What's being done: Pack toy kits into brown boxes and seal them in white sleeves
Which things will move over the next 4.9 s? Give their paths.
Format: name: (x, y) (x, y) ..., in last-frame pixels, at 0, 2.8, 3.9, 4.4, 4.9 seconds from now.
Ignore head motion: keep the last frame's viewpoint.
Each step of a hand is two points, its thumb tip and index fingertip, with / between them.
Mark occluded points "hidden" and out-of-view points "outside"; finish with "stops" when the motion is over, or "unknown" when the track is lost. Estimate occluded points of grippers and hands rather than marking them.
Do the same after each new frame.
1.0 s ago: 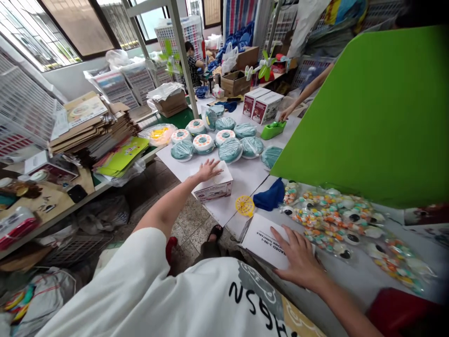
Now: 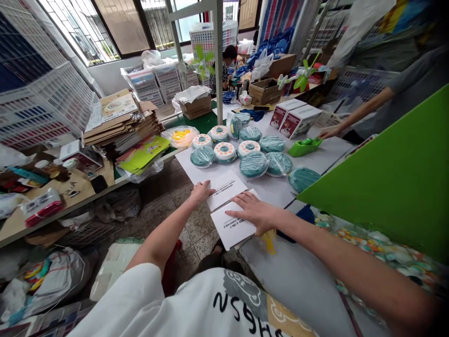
white printed toy box: (224, 190) (213, 170) stops
white printed toy box: (237, 221) (232, 186) stops
left hand: (214, 189)/(208, 181) (297, 318)/(294, 276) (282, 309)/(290, 271) (283, 307)/(292, 272) (322, 313)/(318, 288)
right hand: (258, 233)/(227, 212) outside unknown

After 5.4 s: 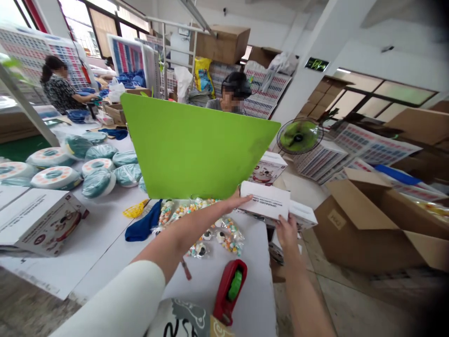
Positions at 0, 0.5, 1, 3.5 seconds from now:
white printed toy box: (265, 202) (198, 229) (143, 269) (149, 270)
left hand: (253, 198)/(243, 187) (176, 231)/(167, 210) (118, 309)/(121, 264) (126, 307)/(147, 253)
right hand: (281, 216)/(287, 212) (220, 249)/(223, 235) (163, 272)/(165, 254) (169, 281)/(168, 256)

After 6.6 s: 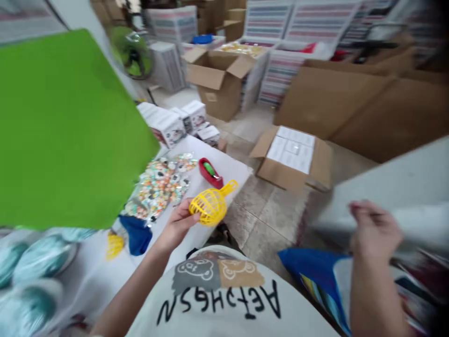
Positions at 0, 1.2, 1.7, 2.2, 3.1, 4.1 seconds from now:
white printed toy box: (168, 128) (169, 120) (169, 124) (177, 131) hidden (158, 255)
yellow plastic scoop: (210, 205) (189, 219) (191, 215) (190, 212) (184, 227) outside
left hand: (198, 215)/(201, 205) (181, 222)/(181, 225) (182, 217)/(183, 222) (182, 214)/(183, 218) (176, 233)/(175, 233) outside
right hand: (358, 205)/(358, 204) (175, 131)/(171, 129) (167, 134)/(168, 128) (184, 127)/(186, 126) unknown

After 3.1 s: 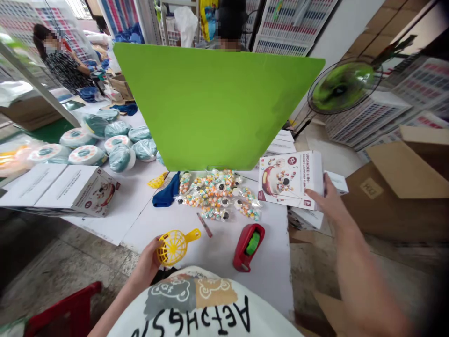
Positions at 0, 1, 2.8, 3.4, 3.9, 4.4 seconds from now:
white printed toy box: hidden (111, 246) hidden outside (149, 275) (145, 274)
yellow plastic scoop: (173, 247) (89, 271) hidden (120, 259) stops
left hand: (165, 242)/(168, 237) (78, 254)/(87, 256) unknown

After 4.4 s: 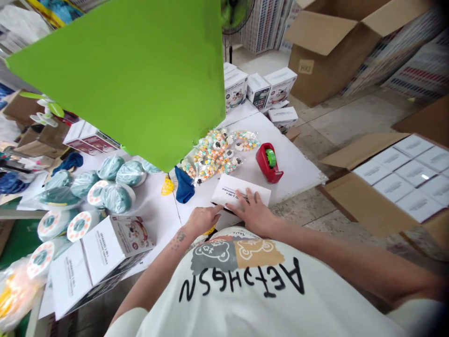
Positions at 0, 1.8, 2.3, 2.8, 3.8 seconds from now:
white printed toy box: (240, 198) (240, 194) (258, 192) (239, 195) (233, 209)
yellow plastic scoop: hidden hidden hidden (227, 192) (219, 132)
left hand: (218, 215)/(221, 207) (226, 208)/(224, 205) (227, 205)/(227, 203) (218, 206)/(217, 209) (212, 220)/(212, 219)

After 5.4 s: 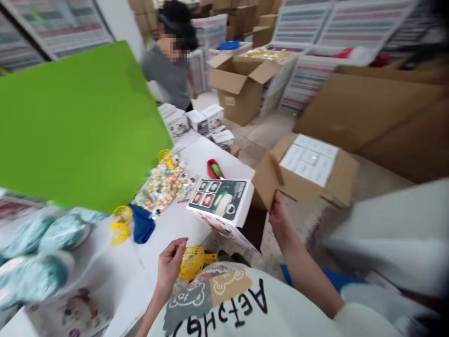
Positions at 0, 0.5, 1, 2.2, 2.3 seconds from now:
white printed toy box: hidden (327, 236) outside hidden hidden
yellow plastic scoop: (194, 262) (276, 277) (305, 279) (209, 247) (196, 245)
left hand: (185, 243)/(185, 241) (278, 255)/(266, 249) (308, 254)/(290, 248) (193, 231)/(200, 236) (183, 232)/(189, 237)

